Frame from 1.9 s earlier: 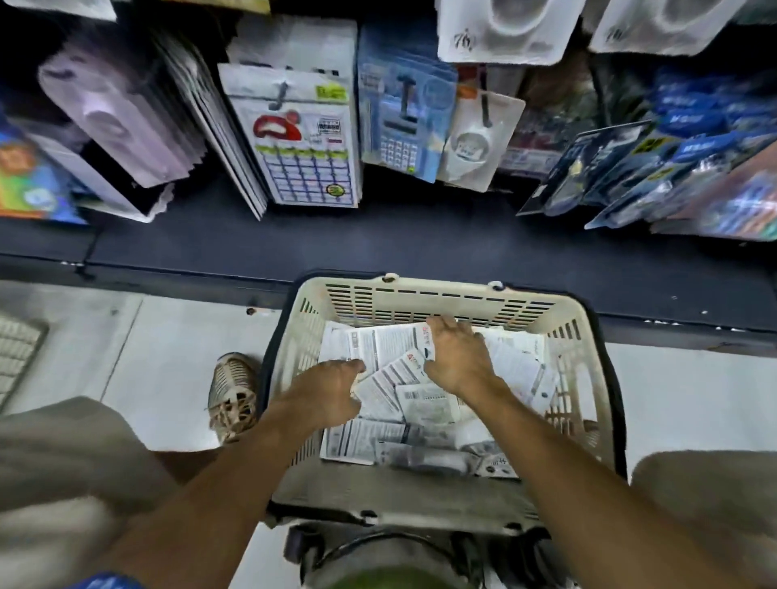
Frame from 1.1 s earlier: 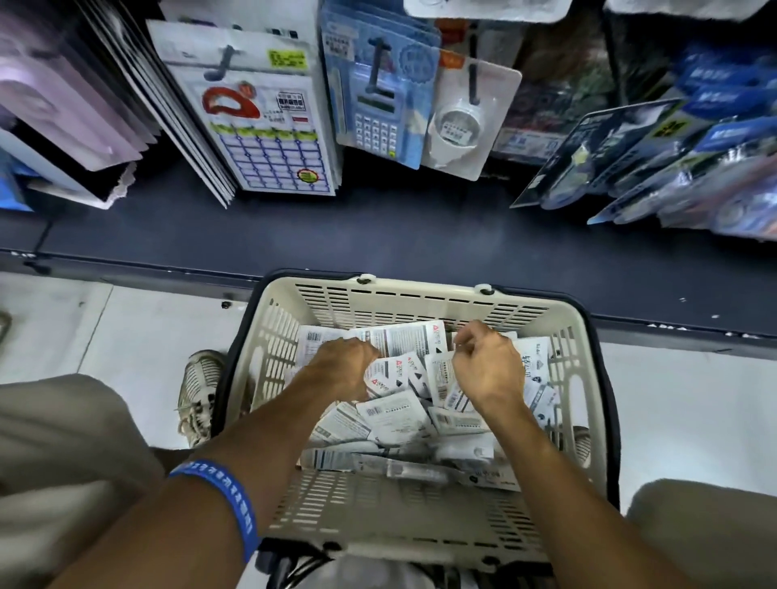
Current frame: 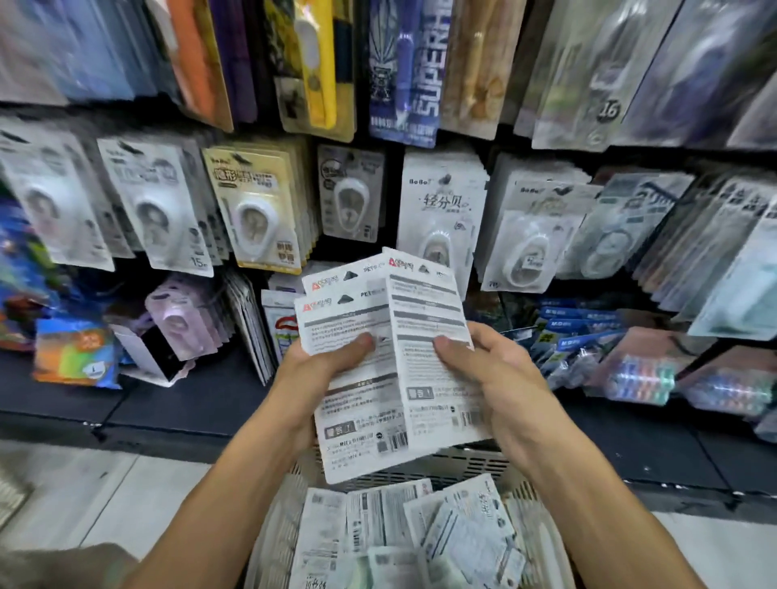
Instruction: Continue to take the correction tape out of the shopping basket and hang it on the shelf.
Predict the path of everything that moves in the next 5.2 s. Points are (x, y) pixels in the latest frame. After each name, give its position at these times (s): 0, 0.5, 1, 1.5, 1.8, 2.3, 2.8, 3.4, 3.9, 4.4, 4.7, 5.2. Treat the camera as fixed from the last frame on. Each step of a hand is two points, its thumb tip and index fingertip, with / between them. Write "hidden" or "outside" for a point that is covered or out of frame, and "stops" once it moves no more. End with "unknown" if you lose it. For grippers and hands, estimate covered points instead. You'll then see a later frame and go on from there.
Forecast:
pink correction tape pack: (435, 352) (416, 305) (462, 174) (598, 201) (703, 236) (707, 260) (727, 160) stops
purple correction tape pack: (352, 383) (390, 418) (462, 274) (492, 303) (477, 255) (499, 246) (555, 257) (720, 246) (739, 255) (740, 270) (724, 282) (720, 263)
purple correction tape pack: hidden hidden (466, 368) (545, 354) (525, 295) (541, 284) (468, 295) (506, 255) (508, 255) (520, 265) (524, 270) (502, 256)
left hand: (376, 339)/(373, 326) (422, 324)/(418, 294) (447, 292)/(423, 231) (490, 345)/(492, 323) (475, 308)/(470, 280) (494, 290)/(482, 263) (546, 294)/(515, 256) (514, 287)/(500, 248) (514, 285)/(502, 245) (526, 294)/(513, 256) (530, 298)/(519, 259) (511, 284)/(503, 247)
right hand: (430, 344)/(435, 328) (428, 327)/(457, 315) (448, 355)/(439, 315) (552, 272)/(522, 268) (704, 264)/(696, 270) (725, 291)/(748, 293) (551, 299)/(548, 281) (729, 267)/(734, 276) (767, 272)/(752, 286) (772, 279)/(759, 286) (761, 288)/(763, 290) (769, 282)/(768, 283)

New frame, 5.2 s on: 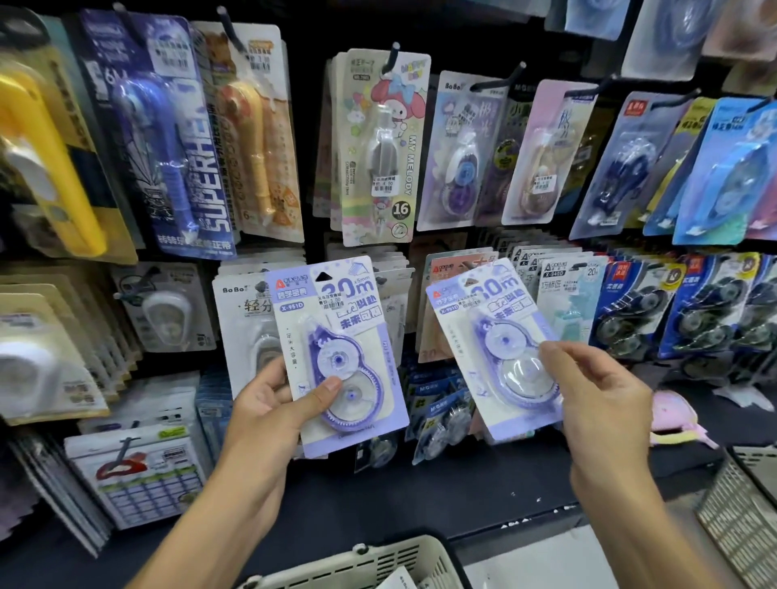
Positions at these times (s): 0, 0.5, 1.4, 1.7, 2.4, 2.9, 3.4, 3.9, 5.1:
purple correction tape pack: (500, 349) (486, 328) (436, 316) (436, 316) hidden hidden hidden hidden hidden
purple correction tape pack: (338, 356) (337, 359) (498, 336) (479, 327) (452, 284) stops
left hand: (340, 393)/(331, 351) (339, 394)/(329, 352) (305, 411)/(296, 356) (313, 423)/(294, 352) outside outside outside outside outside
right hand: (548, 345)/(546, 349) (537, 360)/(547, 344) (530, 363)/(541, 350) (501, 356)/(502, 345) outside outside outside outside outside

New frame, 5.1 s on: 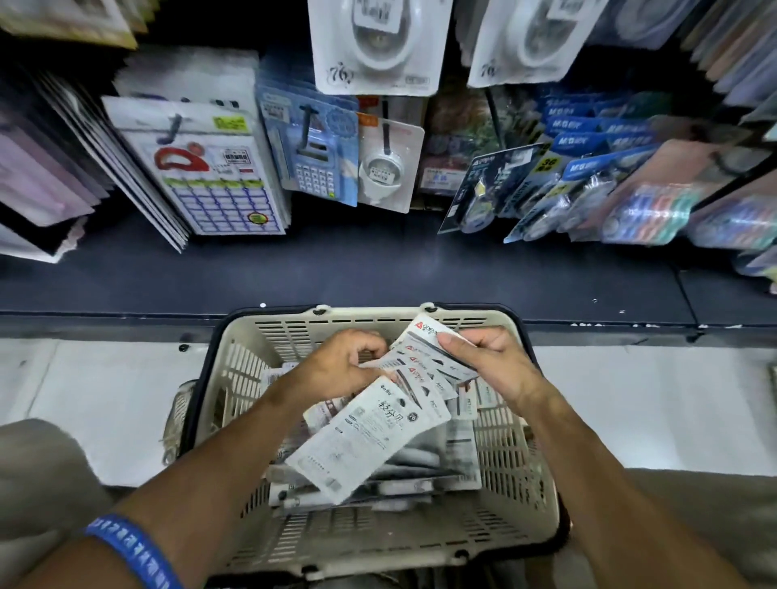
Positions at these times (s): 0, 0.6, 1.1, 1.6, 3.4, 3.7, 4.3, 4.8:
pink correction tape pack: hidden outside hidden (552, 125) hidden hidden outside hidden
pale blue correction tape pack: hidden outside outside (466, 142) hidden (484, 80) hidden hidden
purple correction tape pack: hidden outside (395, 93) (417, 231) hidden (342, 389) hidden hidden
purple correction tape pack: hidden (399, 232) (380, 222) (361, 212) hidden (266, 414) (346, 235) (370, 210)
left hand: (394, 380)/(383, 376) (394, 139)/(379, 137) unknown
right hand: (439, 338)/(431, 349) (458, 249)/(435, 178) (625, 18)/(449, 44) (505, 114)/(380, 173) (356, 418)/(401, 240) (420, 333)/(447, 188) outside outside

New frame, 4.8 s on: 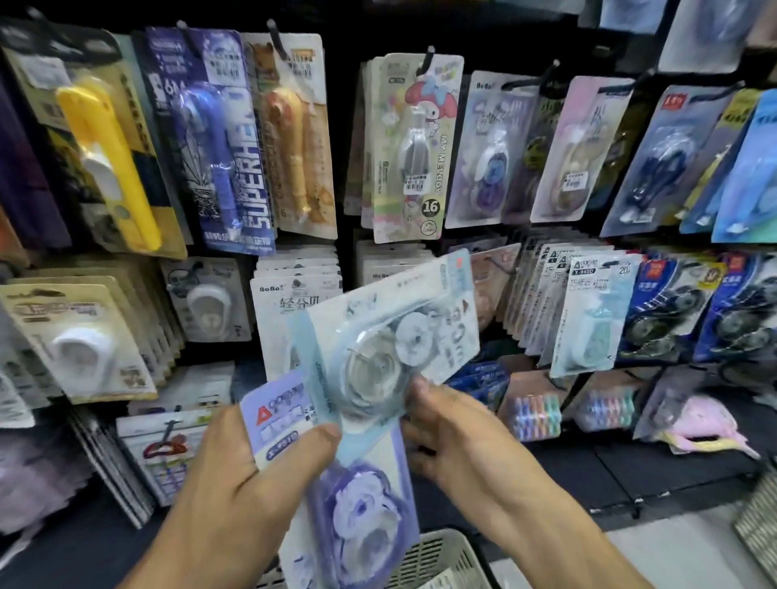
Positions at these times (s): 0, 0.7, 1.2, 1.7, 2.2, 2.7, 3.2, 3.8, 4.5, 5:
pale blue correction tape pack: (386, 350) (533, 339) (493, 309) (493, 309) hidden hidden hidden hidden hidden hidden
purple correction tape pack: (346, 492) (364, 433) (383, 426) (537, 340) (466, 317) (466, 317) hidden hidden hidden hidden
purple correction tape pack: (287, 530) (300, 517) (317, 518) (323, 516) (339, 475) (529, 339) (477, 312) stops
blue correction tape pack: hidden hidden hidden hidden hidden hidden outside outside outside (395, 479)
left hand: (333, 415)/(333, 423) (351, 381)/(354, 368) (376, 364)/(383, 378) (320, 340)/(358, 367) (298, 305)/(359, 314) (330, 362)/(346, 355) (352, 550)/(352, 536) outside outside (414, 519)/(385, 476)
right hand: (391, 397)/(383, 401) (547, 314)/(562, 307) (409, 436)/(399, 397) (558, 327)/(561, 328) (403, 488)/(397, 459) (553, 348)/(555, 338) (478, 373)/(500, 343) outside outside (408, 518)/(425, 464)

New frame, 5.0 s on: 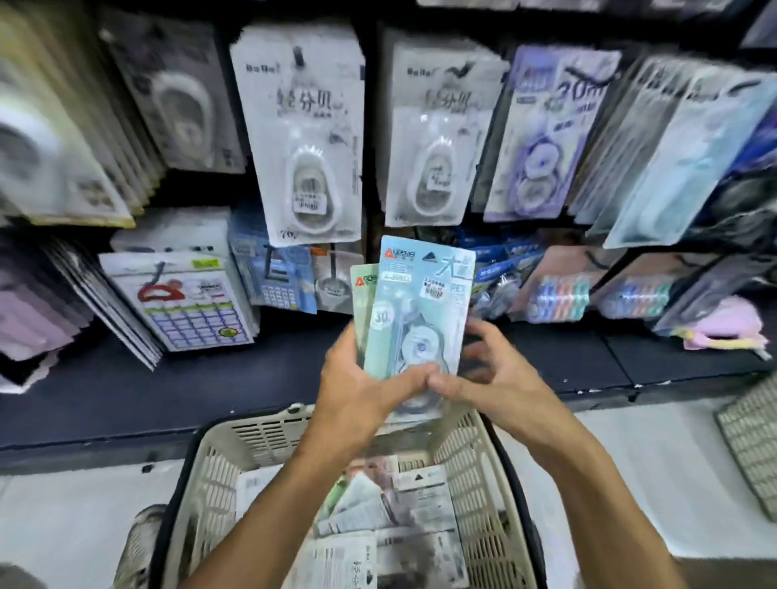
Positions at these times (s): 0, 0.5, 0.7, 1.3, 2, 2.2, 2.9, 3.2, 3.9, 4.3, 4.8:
blue correction tape pack: (415, 328) (624, 142) (643, 157) (587, 19) hidden hidden hidden hidden hidden hidden hidden
green correction tape pack: (363, 304) (442, 207) (452, 202) (558, 194) (553, 142) stops
white correction tape pack: hidden hidden hidden hidden hidden hidden (348, 558) (351, 532) (402, 400) (411, 382) (450, 261)
white correction tape pack: hidden hidden hidden hidden hidden hidden hidden hidden (329, 446) (351, 452) (335, 296)
white correction tape pack: hidden hidden hidden hidden hidden hidden hidden hidden (353, 341) (337, 331) (243, 245)
left hand: (434, 367)/(405, 323) (471, 191)/(455, 146) (490, 178)/(474, 130) (602, 145)/(601, 126) (311, 516)/(311, 504) outside/(296, 546) (275, 487)/(264, 445) (344, 526)/(334, 437) (357, 386)/(356, 357) (353, 363)/(340, 339) (302, 298)/(253, 231)
right hand: (430, 364)/(448, 319) (655, 167)/(683, 115) (677, 174)/(695, 133) (612, 194)/(644, 143) (399, 433)/(393, 414) (401, 545)/(405, 476) (370, 571)/(379, 512) (375, 518)/(366, 485) (425, 339)/(421, 349) (395, 393)/(415, 363) (467, 277)/(468, 245)

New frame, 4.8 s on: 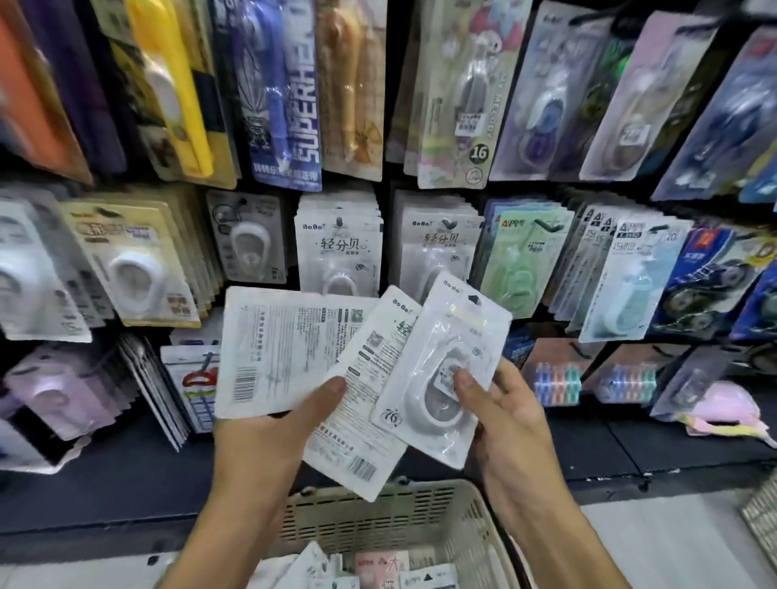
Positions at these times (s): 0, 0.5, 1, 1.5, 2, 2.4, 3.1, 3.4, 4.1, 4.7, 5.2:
white correction tape pack: (442, 368) (472, 289) (442, 284) (405, 256) (405, 256) hidden hidden hidden hidden hidden hidden
white correction tape pack: (362, 395) (305, 309) (326, 323) (468, 305) (453, 257) (447, 231) hidden hidden hidden hidden hidden
white correction tape pack: (291, 352) (177, 291) (213, 307) (239, 308) (326, 322) (419, 345) (436, 259) (424, 243) hidden hidden hidden
white correction tape pack: hidden hidden hidden hidden hidden hidden hidden (284, 588) (284, 588) (291, 579) outside
left hand: (337, 395)/(304, 346) (254, 316)/(211, 261) (275, 326)/(232, 277) (251, 306)/(224, 281) (316, 351)/(317, 288) (376, 373)/(426, 317) (355, 381)/(379, 351) (324, 509)/(339, 495) outside outside/(255, 579) outside
right hand: (457, 377)/(458, 351) (477, 279)/(499, 266) (458, 275)/(466, 269) (472, 304)/(479, 282) (424, 303)/(445, 235) (417, 298)/(420, 265) (433, 263)/(444, 223) (408, 423)/(401, 413) outside/(378, 577) (337, 561)/(331, 581) outside/(330, 561)

